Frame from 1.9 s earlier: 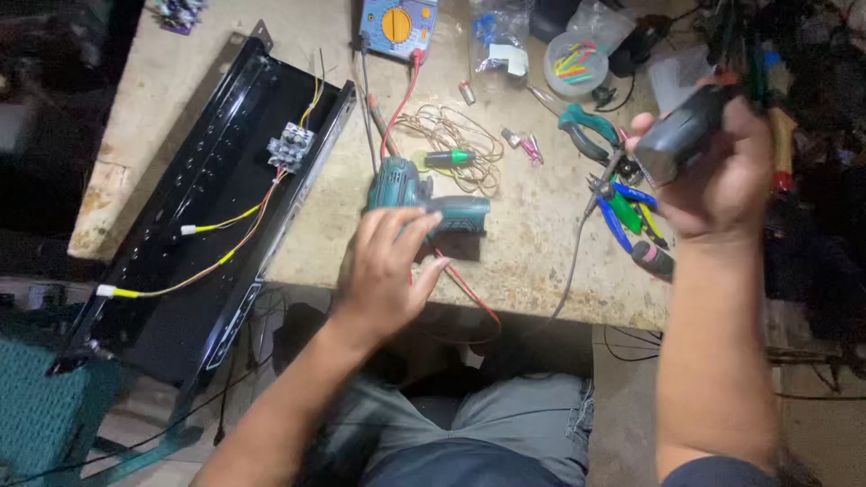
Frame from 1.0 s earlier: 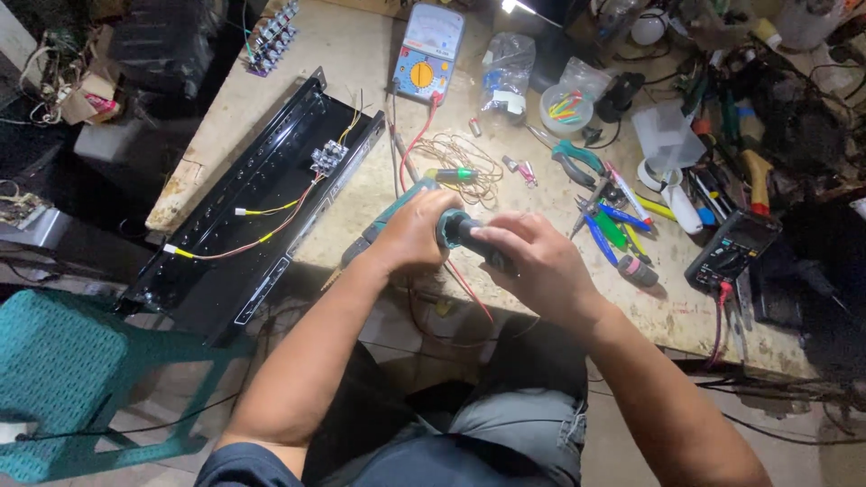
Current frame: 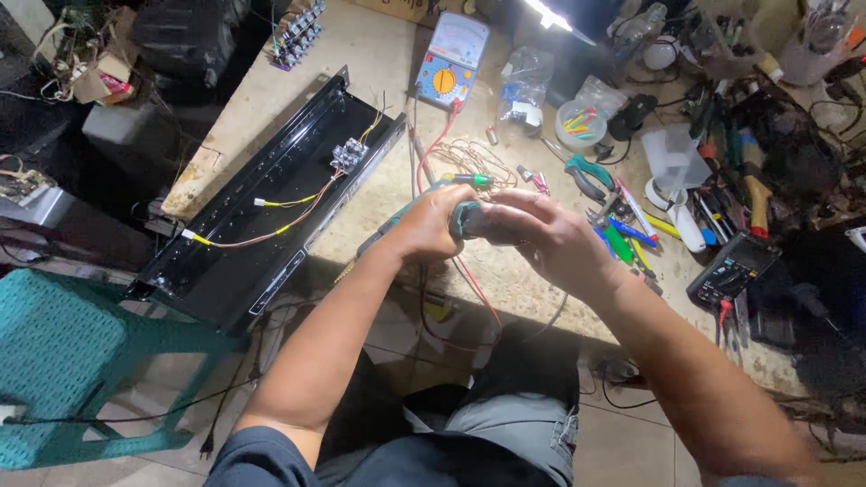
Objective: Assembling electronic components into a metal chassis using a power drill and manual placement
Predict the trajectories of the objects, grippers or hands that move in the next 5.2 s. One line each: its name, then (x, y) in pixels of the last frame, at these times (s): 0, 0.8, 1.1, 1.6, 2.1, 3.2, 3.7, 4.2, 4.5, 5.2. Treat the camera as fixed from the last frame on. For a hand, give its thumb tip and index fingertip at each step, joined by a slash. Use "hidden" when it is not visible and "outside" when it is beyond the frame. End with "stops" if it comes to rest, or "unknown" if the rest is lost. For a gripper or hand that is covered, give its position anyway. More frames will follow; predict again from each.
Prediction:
teal cordless drill: (403, 216) (453, 210) (449, 207) (423, 205) (403, 218) (413, 299) (388, 282) (378, 283) (376, 286) (390, 281)
black drill battery pack: (495, 226) (500, 236) (498, 209) (481, 223) (484, 239) (409, 349) (395, 334) (378, 327) (377, 323) (380, 335)
black metal chassis with wired board: (271, 203) (271, 203) (271, 203) (271, 203) (271, 203) (271, 177) stops
left hand: (449, 242)/(476, 209) (449, 239)/(475, 208) (449, 241)/(474, 208) (445, 241)/(469, 209) (445, 248)/(476, 204) (278, 261)/(270, 234) (267, 250)/(270, 250) stops
right hand: (502, 233)/(485, 211) (506, 262)/(491, 220) (526, 232)/(488, 220) (476, 272)/(455, 209) (503, 161)/(489, 157) (376, 331)/(385, 323) (367, 316)/(381, 314) (354, 309)/(363, 306) (361, 316)/(367, 311) (355, 317)/(362, 304)

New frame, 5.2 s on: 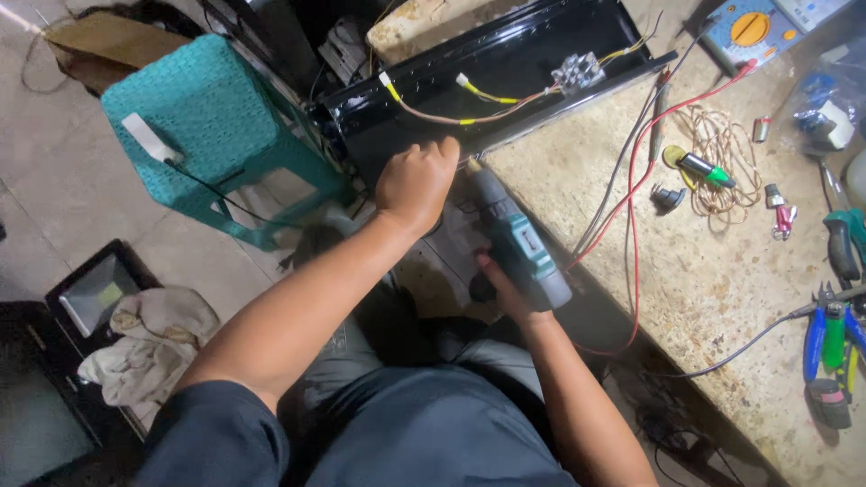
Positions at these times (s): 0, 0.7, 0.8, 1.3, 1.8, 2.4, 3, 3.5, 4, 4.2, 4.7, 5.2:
black drill battery pack: (482, 288) (468, 298) (471, 295) (470, 299) (471, 299) (470, 295) (472, 296) (478, 294) (472, 299) (468, 300) (461, 307) (461, 315)
black metal chassis with wired board: (480, 84) (479, 83) (482, 80) (477, 84) (479, 85) (480, 81) (483, 81) (480, 81) (482, 86) (479, 87) (475, 89) (443, 139)
left hand: (436, 151)/(442, 157) (447, 143)/(454, 152) (444, 145)/(451, 153) (439, 154)/(443, 160) (441, 154)/(445, 158) (441, 153)/(445, 154) (439, 155)/(445, 157) (440, 154)/(445, 158) (442, 154)/(447, 161) (440, 153)/(446, 159) (441, 150)/(445, 155) (441, 256)/(463, 287)
right hand: (471, 259)/(482, 250) (484, 257)/(490, 251) (479, 257)/(487, 251) (475, 263)/(484, 250) (473, 262)/(481, 254) (474, 261)/(482, 254) (476, 259)/(484, 252) (475, 263)/(483, 251) (469, 262)/(477, 254) (469, 254)/(475, 246) (493, 253)/(482, 261) (492, 259)/(481, 269)

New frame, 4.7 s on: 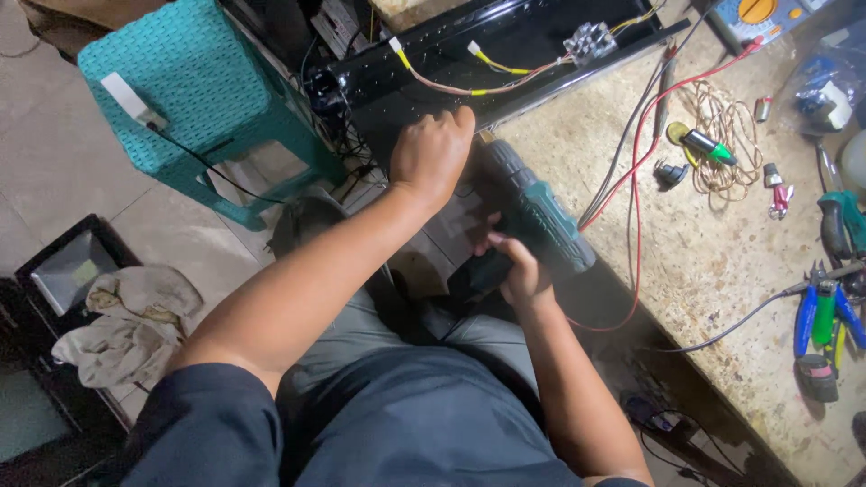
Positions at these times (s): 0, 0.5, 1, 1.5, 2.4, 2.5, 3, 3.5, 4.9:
teal cordless drill: (541, 221) (539, 223) (547, 221) (544, 222) (517, 223) (523, 219) (525, 224) (529, 221) (537, 220)
black drill battery pack: (468, 280) (468, 288) (478, 278) (479, 275) (487, 262) (488, 261) (468, 265) (468, 268) (456, 277)
black metal chassis with wired board: (490, 57) (455, 109) (455, 109) (499, 52) (490, 49) (489, 52) (494, 52) (498, 48) (501, 81)
left hand: (453, 120)/(456, 126) (450, 227)/(468, 263) (480, 271)/(461, 206) (453, 113)/(454, 124) (445, 115)/(451, 125) (446, 115)/(451, 126) (447, 119)/(451, 126) (451, 115)/(455, 125) (484, 140)/(499, 109)
right hand: (502, 226)/(490, 235) (501, 232)/(489, 242) (502, 226)/(484, 239) (495, 225)/(485, 238) (483, 248)/(495, 209) (484, 244)/(483, 224) (475, 236)/(483, 223) (479, 234)/(484, 226) (491, 240)/(484, 206)

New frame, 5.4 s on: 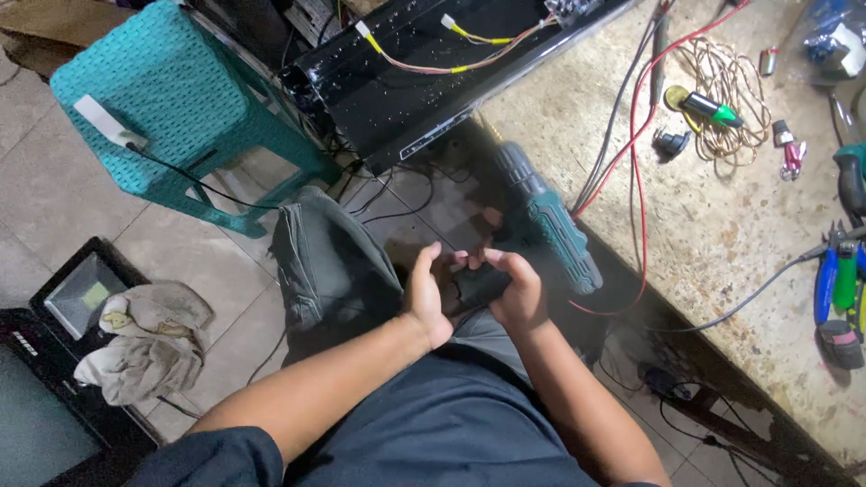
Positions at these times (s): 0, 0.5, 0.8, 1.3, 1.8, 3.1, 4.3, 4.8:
teal cordless drill: (548, 237) (621, 288) (677, 308) (680, 330) (682, 332) (685, 359) (619, 272) (609, 250)
black drill battery pack: (460, 292) (489, 312) (542, 327) (560, 355) (564, 362) (586, 383) (538, 312) (524, 296)
black metal chassis with wired board: (440, 61) (440, 61) (440, 61) (462, 43) outside outside outside outside
left hand: (437, 243)/(460, 254) (473, 240)/(490, 253) (568, 176)/(549, 145) (581, 22)/(582, 18) outside outside outside outside
right hand: (495, 245)/(487, 255) (559, 290)/(532, 283) (596, 311)/(585, 300) (604, 332)/(596, 317) (604, 338)/(598, 320) (620, 362)/(632, 300) (583, 274)/(572, 233) (567, 257)/(559, 208)

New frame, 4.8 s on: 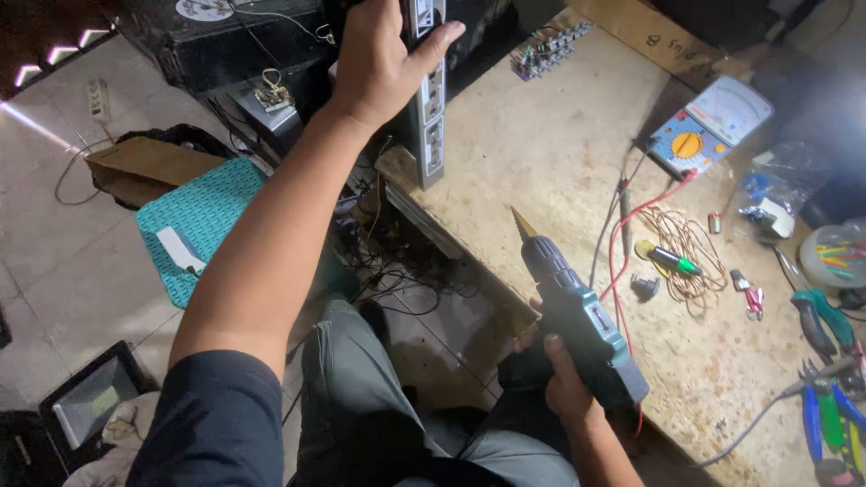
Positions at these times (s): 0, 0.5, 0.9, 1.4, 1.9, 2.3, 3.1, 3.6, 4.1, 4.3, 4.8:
teal cordless drill: (585, 331) (534, 255) (518, 230) (501, 212) (500, 208) (491, 213) (492, 197) (488, 202) (484, 212) (486, 209) (485, 202)
black drill battery pack: (517, 372) (479, 306) (473, 287) (456, 268) (449, 265) (443, 269) (432, 269) (427, 267) (434, 267) (423, 270) (409, 280)
black metal chassis with wired board: (406, 74) (443, 75) (446, 77) (413, 48) (400, 36) (437, 35) (383, 54) (387, 52) (409, 36) (394, 35) (335, 107)
left hand: (458, 23)/outside (478, 53)/(472, 42) (477, 59)/(473, 42) (447, 51)/(441, 50) (439, 44)/(437, 52) (461, 45)/(451, 54) (415, 39)/(418, 42) (421, 36)/(423, 36) (445, 48)/(443, 52) (435, 40)/(432, 45) (417, 48)/(423, 74)
right hand: (551, 335)/(542, 297) (503, 260)/(488, 239) (488, 236)/(482, 218) (461, 227)/(463, 206) (456, 227)/(461, 207) (447, 234)/(453, 214) (445, 225)/(451, 203) (443, 225)/(449, 203) (442, 229)/(446, 201) (440, 226)/(444, 207) (444, 224)/(440, 207)

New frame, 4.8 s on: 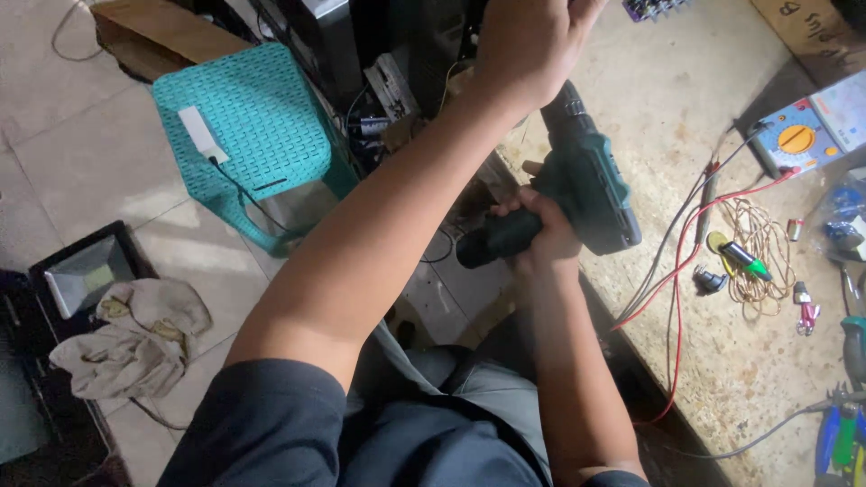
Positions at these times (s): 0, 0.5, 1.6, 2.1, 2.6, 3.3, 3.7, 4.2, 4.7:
teal cordless drill: (586, 183) (642, 218) (704, 203) (629, 214) (606, 204) (598, 190) (602, 185) (607, 183) (596, 187)
black drill battery pack: (478, 248) (508, 284) (608, 243) (536, 265) (521, 263) (513, 245) (512, 248) (500, 252) (485, 257)
black metal chassis with wired board: (467, 34) (472, 30) (520, 23) outside outside outside outside outside outside
left hand: outside/(584, 17) outside/(605, 30) outside outside outside (622, 0)/(588, 8) outside outside outside
right hand: (533, 197)/(529, 175) (605, 219)/(584, 227) (635, 216)/(636, 203) (571, 233)/(572, 192) (552, 227)/(552, 183) (549, 187)/(549, 180) (553, 186)/(554, 176) (565, 179)/(545, 170) (569, 183)/(542, 177)

